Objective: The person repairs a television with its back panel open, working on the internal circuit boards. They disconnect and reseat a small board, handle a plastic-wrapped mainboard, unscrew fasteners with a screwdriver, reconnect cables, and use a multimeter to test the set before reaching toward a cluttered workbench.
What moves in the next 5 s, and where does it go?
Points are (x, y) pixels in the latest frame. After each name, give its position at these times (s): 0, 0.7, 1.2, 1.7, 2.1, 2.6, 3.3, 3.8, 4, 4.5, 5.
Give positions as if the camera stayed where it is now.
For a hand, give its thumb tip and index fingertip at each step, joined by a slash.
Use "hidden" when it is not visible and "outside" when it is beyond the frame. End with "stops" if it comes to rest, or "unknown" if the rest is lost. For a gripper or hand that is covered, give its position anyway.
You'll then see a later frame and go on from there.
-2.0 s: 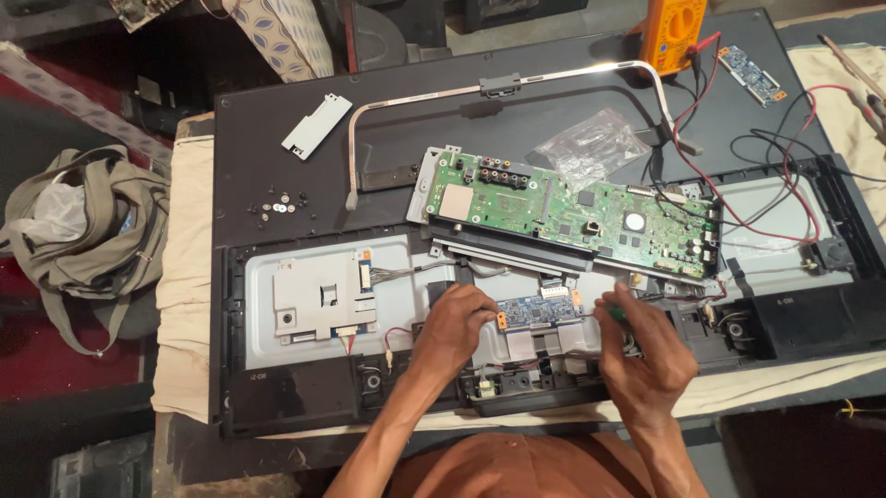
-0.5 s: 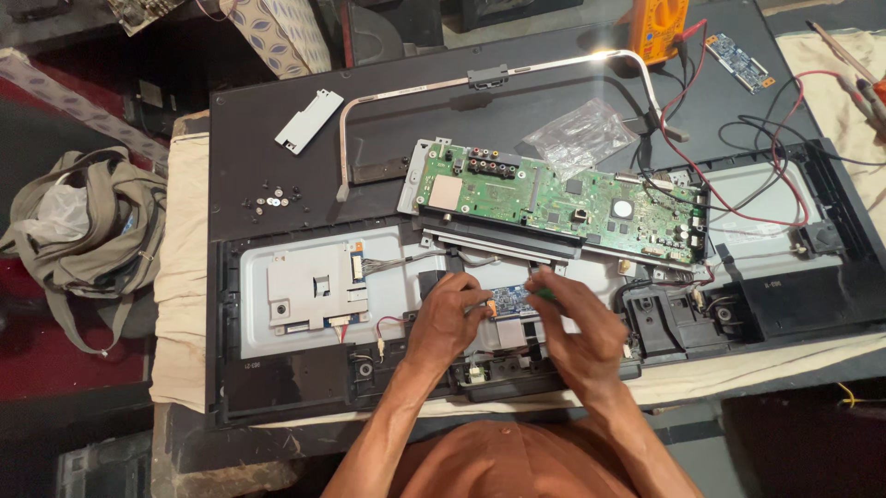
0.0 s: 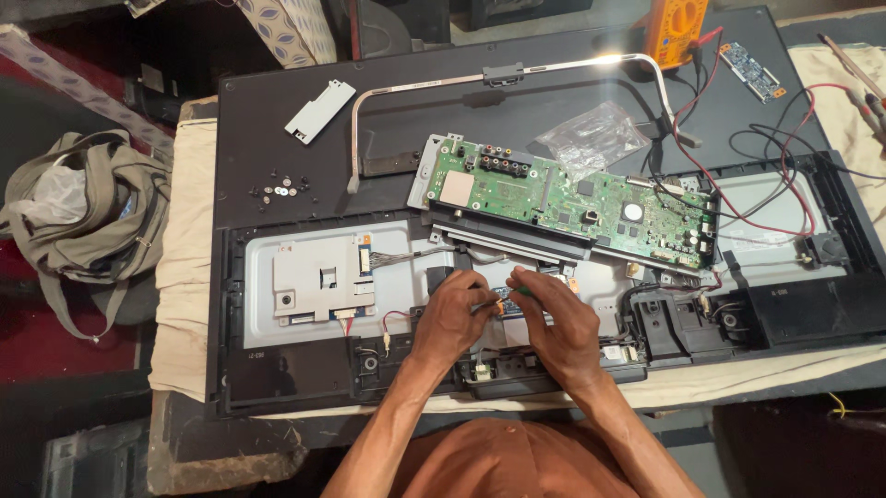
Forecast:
small green-handled screwdriver: (518, 290) (500, 295) hidden hidden hidden hidden hidden hidden hidden (507, 292) (504, 291)
left hand: (498, 310)/(498, 298) (498, 309)/(500, 298) (496, 308)/(502, 297) (484, 307)/(489, 300) (503, 265)/(508, 211) (607, 354)/(626, 340) (507, 316)/(510, 272) stops
right hand: (516, 294)/(518, 268) (512, 303)/(505, 270) (499, 302)/(496, 271) (492, 311)/(483, 282) (502, 335)/(477, 306) (511, 320)/(493, 278) (512, 300)/(497, 277) (504, 295)/(500, 266) (514, 295)/(501, 266) (529, 293)/(509, 258) (522, 295)/(510, 262)

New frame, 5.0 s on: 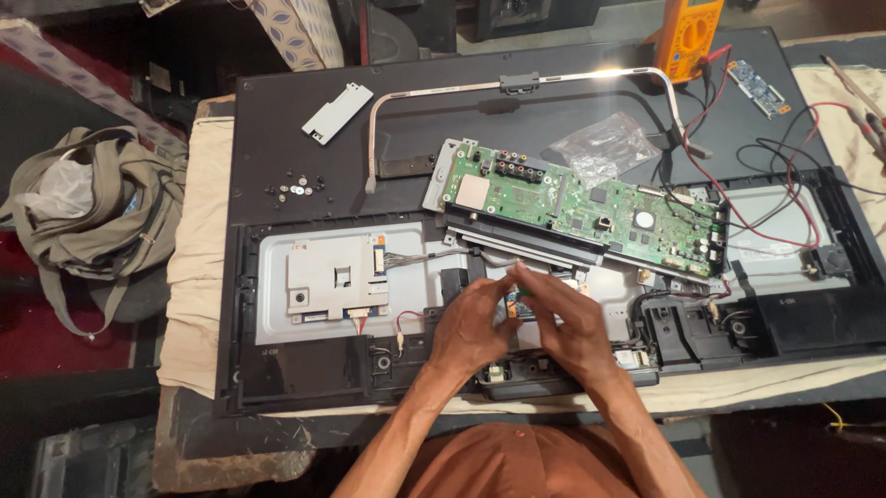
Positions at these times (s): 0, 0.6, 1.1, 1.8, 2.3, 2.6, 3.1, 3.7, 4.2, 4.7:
small green-handled screwdriver: (521, 292) hidden hidden hidden hidden hidden hidden outside stops
clear plastic bag: (604, 147) (604, 147) (604, 147) (604, 147) (589, 154) (547, 244) (611, 255) (653, 213) (670, 162) (664, 168)
small blue circuit board: (757, 87) (757, 87) (757, 87) (757, 87) (757, 87) (757, 87) (757, 87) (731, 92) (840, 53) (853, 119)
left hand: (515, 322)/(514, 274) (515, 324)/(516, 285) (518, 321)/(515, 276) (499, 308)/(486, 248) (458, 277)/(445, 230) (512, 204)/(536, 217) (601, 252)/(592, 248) (635, 232)/(617, 229) (641, 188)/(616, 187) (639, 184)/(625, 180)
right hand: (529, 300)/(518, 267) (520, 305)/(509, 276) (526, 308)/(505, 278) (606, 212)/(588, 173) (626, 160)/(609, 147) (585, 281)/(558, 247) (821, 218)/(822, 175) (701, 126)/(723, 109) (786, 118)/(798, 114) (775, 191)/(768, 177)

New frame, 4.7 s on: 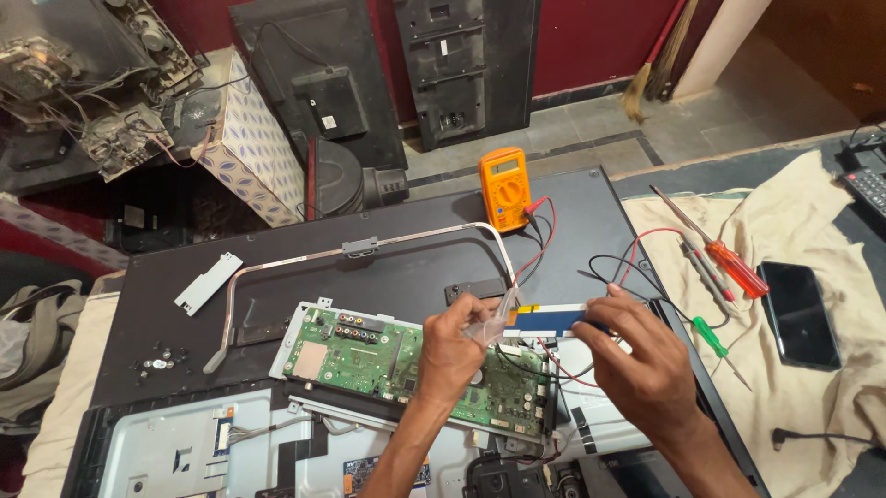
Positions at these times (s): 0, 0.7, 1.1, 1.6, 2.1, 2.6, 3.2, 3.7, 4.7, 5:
clear plastic bag: (490, 322) (504, 347) (528, 346) (576, 368) (767, 328) (826, 316) stops
small blue circuit board: (554, 321) (522, 332) (529, 329) (576, 368) (763, 340) (829, 321) stops
green mainboard on metal bracket: (410, 367) (410, 367) (410, 367) (410, 367) (410, 367) (424, 363) (432, 357) (435, 353) (450, 354) (451, 357)
left hand: (499, 322)/(484, 320) (508, 343)/(510, 315) (536, 340)/(535, 305) (565, 330)/(576, 304) (544, 345)/(539, 311) (318, 372)/(300, 344) (315, 332)/(300, 315) (321, 340)/(318, 321) (313, 361)/(317, 353) (315, 365)/(318, 355)
right hand: (599, 334)/(582, 326) (560, 343)/(534, 325) (541, 333)/(534, 285) (584, 361)/(588, 324) (829, 344)/(834, 334) unknown

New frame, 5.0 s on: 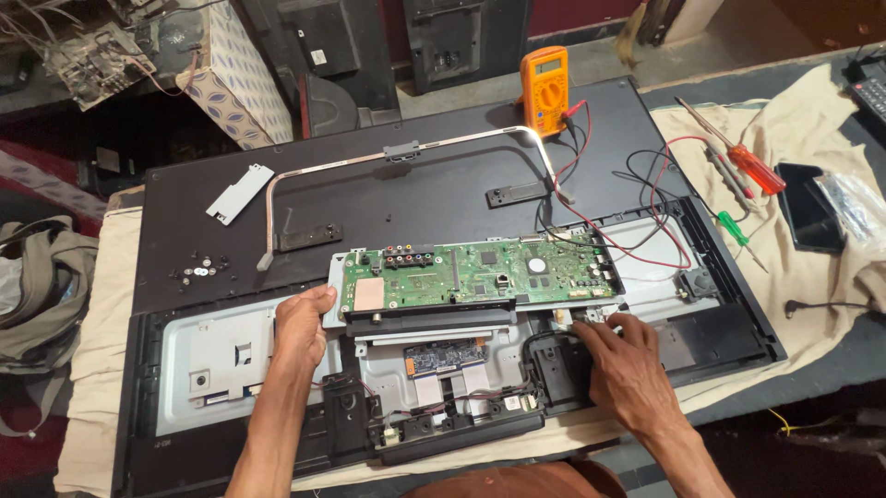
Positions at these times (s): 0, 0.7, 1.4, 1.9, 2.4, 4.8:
green mainboard on metal bracket: (472, 277) (475, 282) (475, 294) (474, 300) (478, 300) (481, 301)
left hand: (333, 293)/(333, 284) (333, 298)/(336, 290) (342, 318)/(339, 310) (344, 336)/(331, 324) (347, 348)/(337, 337) (209, 280)/(207, 279)
right hand: (602, 365)/(578, 322) (593, 358)/(584, 335) (585, 337)/(594, 330) (614, 302)/(623, 289) (624, 299)/(630, 291) (704, 320)/(709, 319)

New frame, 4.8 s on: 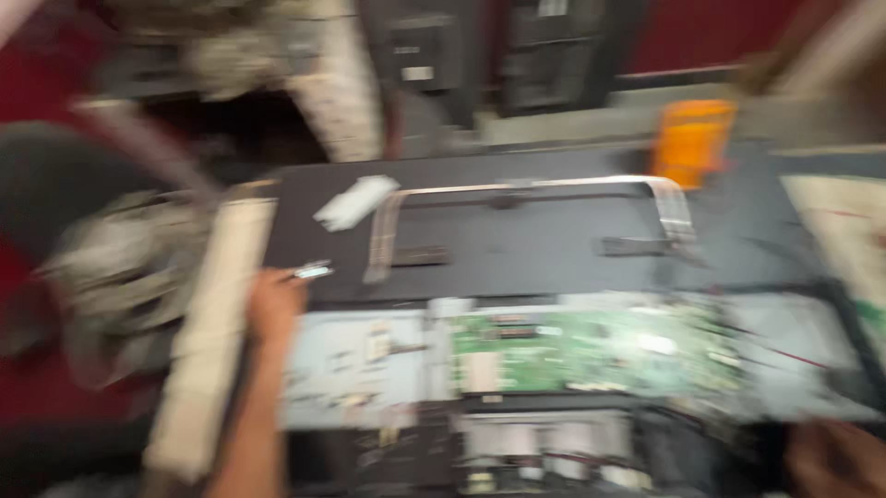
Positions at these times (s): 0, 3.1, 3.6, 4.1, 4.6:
large red-handled screwdriver: hidden hidden (638, 298) (546, 296) (500, 279)
left hand: (300, 274)/(298, 272) (451, 311)/(459, 297) (462, 313)/(473, 299) (458, 312)/(470, 295) (462, 311)/(476, 290)

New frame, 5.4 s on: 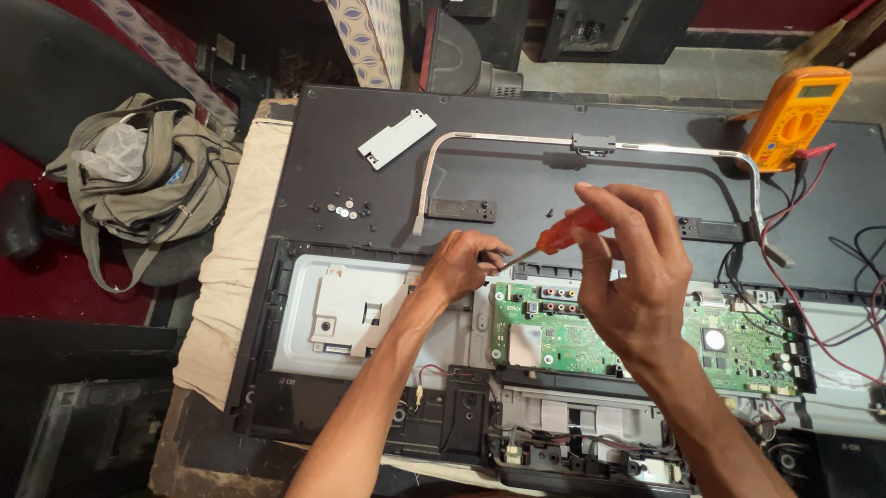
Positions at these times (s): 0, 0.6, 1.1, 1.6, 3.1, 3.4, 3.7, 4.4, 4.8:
large red-handled screwdriver: (547, 243) (530, 237) (521, 231) (529, 226) (525, 229) (521, 232) (519, 233) (517, 228) (563, 233)
small silver screw: hidden hidden hidden hidden hidden hidden hidden (345, 241) (428, 289)
left hand: (489, 267)/(509, 248) (488, 266)/(510, 249) (485, 263)/(510, 243) (510, 257)/(521, 244) (358, 215)/(353, 204) (355, 213)/(354, 207) (346, 209)/(345, 203) (349, 247)/(347, 234) (428, 294)/(430, 280)
right hand: (581, 222)/(582, 185) (531, 231)/(541, 163) (514, 236)/(531, 152) (511, 232)/(526, 150) (509, 239)/(528, 157) (508, 240)/(527, 166) (508, 240)/(518, 167) (513, 233)/(519, 172) (563, 230)/(619, 183)

